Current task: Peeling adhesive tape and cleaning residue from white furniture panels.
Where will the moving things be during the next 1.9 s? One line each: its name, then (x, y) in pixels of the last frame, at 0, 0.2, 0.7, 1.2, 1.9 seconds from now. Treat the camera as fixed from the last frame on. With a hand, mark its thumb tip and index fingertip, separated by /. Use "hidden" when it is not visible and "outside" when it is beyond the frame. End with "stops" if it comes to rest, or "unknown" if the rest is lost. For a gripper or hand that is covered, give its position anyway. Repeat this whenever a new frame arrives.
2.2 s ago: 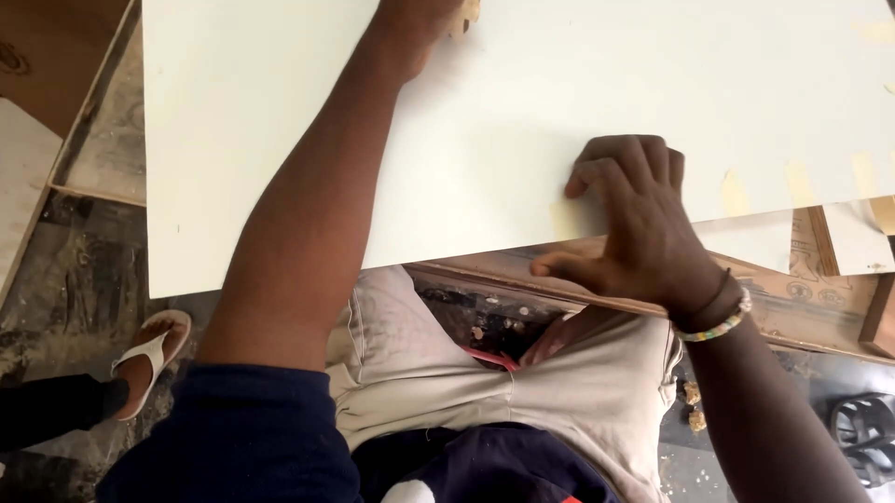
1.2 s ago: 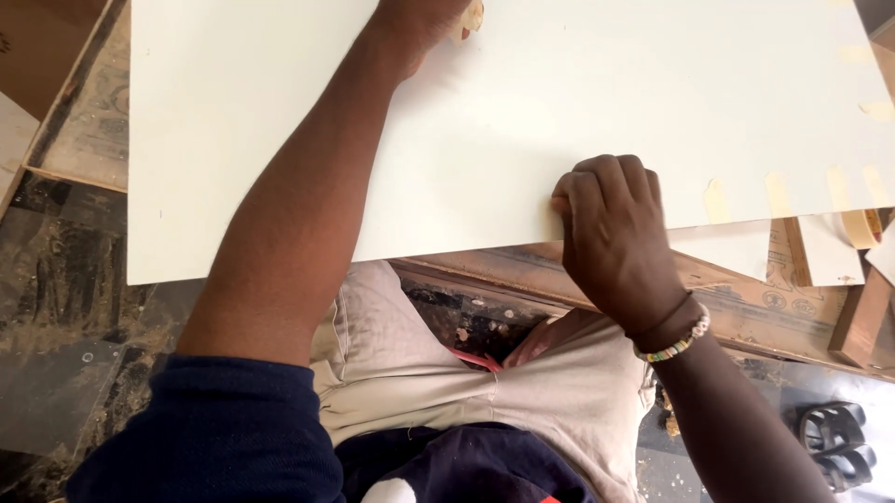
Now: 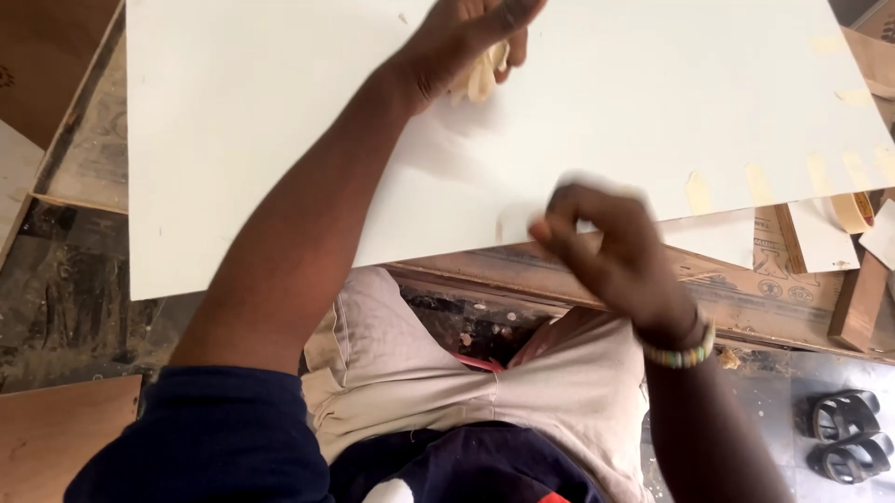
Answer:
large white panel: (489, 87) (489, 87) (489, 87) (489, 87) (472, 79)
crumpled wad of masking tape: (481, 73) (490, 80) (494, 45) (488, 40) (480, 42)
strip of masking tape: (515, 224) (552, 63) hidden hidden hidden
left hand: (536, 18)/(516, 54) (542, 29)/(525, 64) (538, 32)/(531, 32) (513, 43)/(526, 14) (510, 47)/(521, 27)
right hand: (531, 232)/(553, 243) (525, 102)/(558, 108) (530, 132)/(589, 24) (681, 206)/(736, 145) (850, 221)/outside

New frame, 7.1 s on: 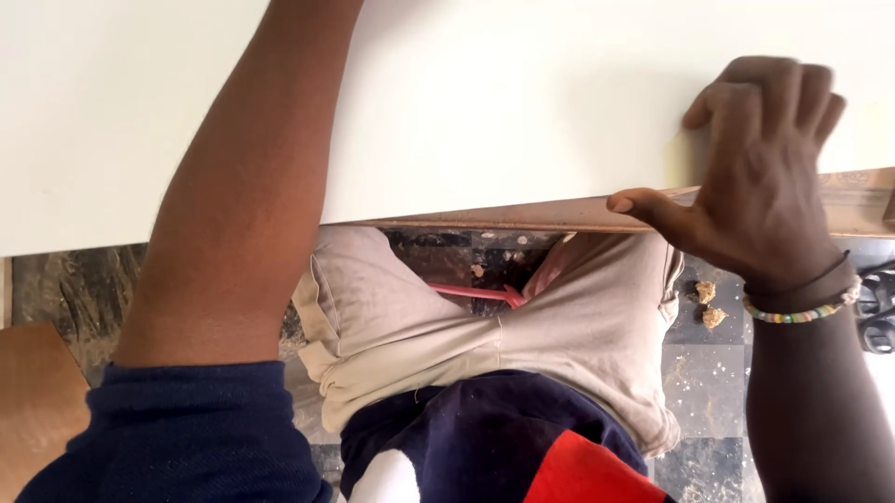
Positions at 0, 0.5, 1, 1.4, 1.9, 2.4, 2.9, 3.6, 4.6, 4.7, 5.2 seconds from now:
large white panel: (406, 35) (406, 35) (406, 35) (406, 35) (406, 35) (406, 35) outside outside stops
strip of masking tape: (681, 158) (646, 155) (633, 177) (586, 163) (519, 143) outside outside hidden hidden hidden hidden
strip of masking tape: hidden (701, 157) (701, 157) (701, 157) (701, 157) (701, 157) (701, 157) (701, 157) (660, 195) (662, 199) (665, 240)
right hand: (609, 203)/(707, 123) (658, 130)/(662, 127) (651, 176)/(654, 195) (555, 230)/(547, 231) (510, 215)/(527, 234) (524, 102)/(534, 27) (858, 91)/(878, 118) (591, 225)/(687, 166) (664, 203)/(711, 171) (688, 186)/(702, 166) (691, 253)/(693, 262)

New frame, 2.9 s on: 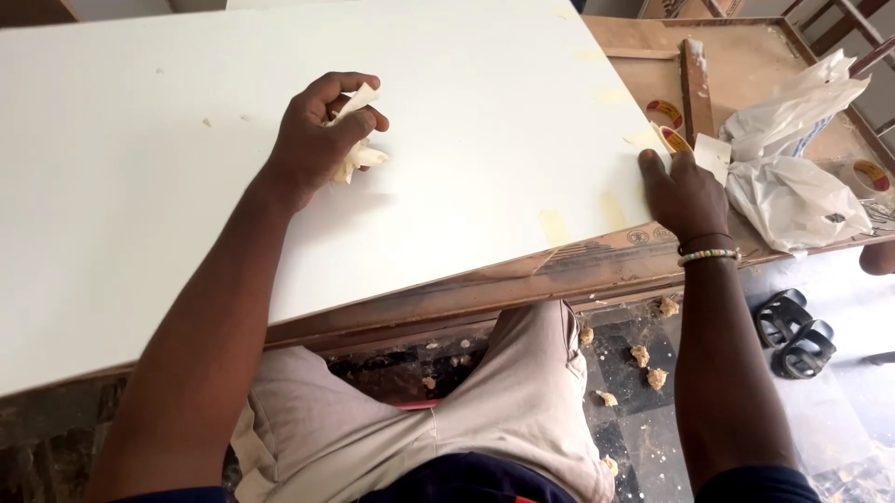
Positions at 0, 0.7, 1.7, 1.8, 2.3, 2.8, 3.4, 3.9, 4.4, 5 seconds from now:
crumpled wad of masking tape: (355, 137) (370, 121) (362, 117) (364, 121) (359, 125) (367, 128) (405, 163) (413, 147) (454, 142) (461, 180)
strip of masking tape: (554, 226) (554, 226) (536, 263) (539, 265) (554, 296) (526, 306) (459, 152) hidden hidden hidden
left hand: (366, 118)/(374, 87) (377, 96)/(382, 96) (374, 88)/(376, 95) (374, 88)/(375, 95) (372, 91)/(371, 99) (382, 93)/(374, 107) (418, 119)/(434, 152) (378, 99)/(440, 113) (318, 59)/(424, 74) (405, 94)/(415, 137)
right hand: (646, 155)/(674, 166) (484, 302)/(538, 239) (523, 272)/(548, 240) (535, 255)/(540, 238) (559, 302)/(564, 308) (534, 322)/(531, 327) (450, 169)/(469, 173) (422, 161)/(440, 123) (430, 163)/(476, 112) (436, 189)/(448, 147)

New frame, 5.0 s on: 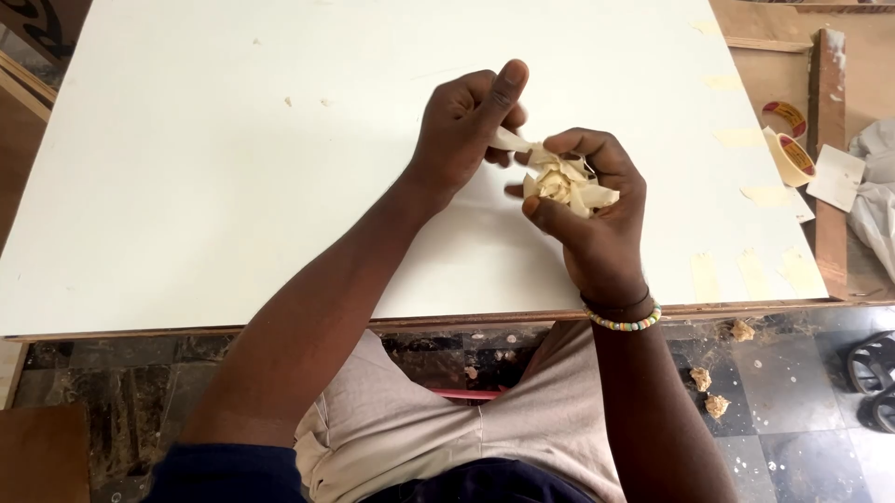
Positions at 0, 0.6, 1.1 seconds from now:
crumpled wad of masking tape: (565, 182) (577, 170) (520, 120)
left hand: (518, 74)/(514, 121) (560, 127)/(504, 149) (544, 111)/(538, 91)
right hand: (535, 190)/(556, 141) (560, 168)/(551, 131) (591, 153)/(572, 102)

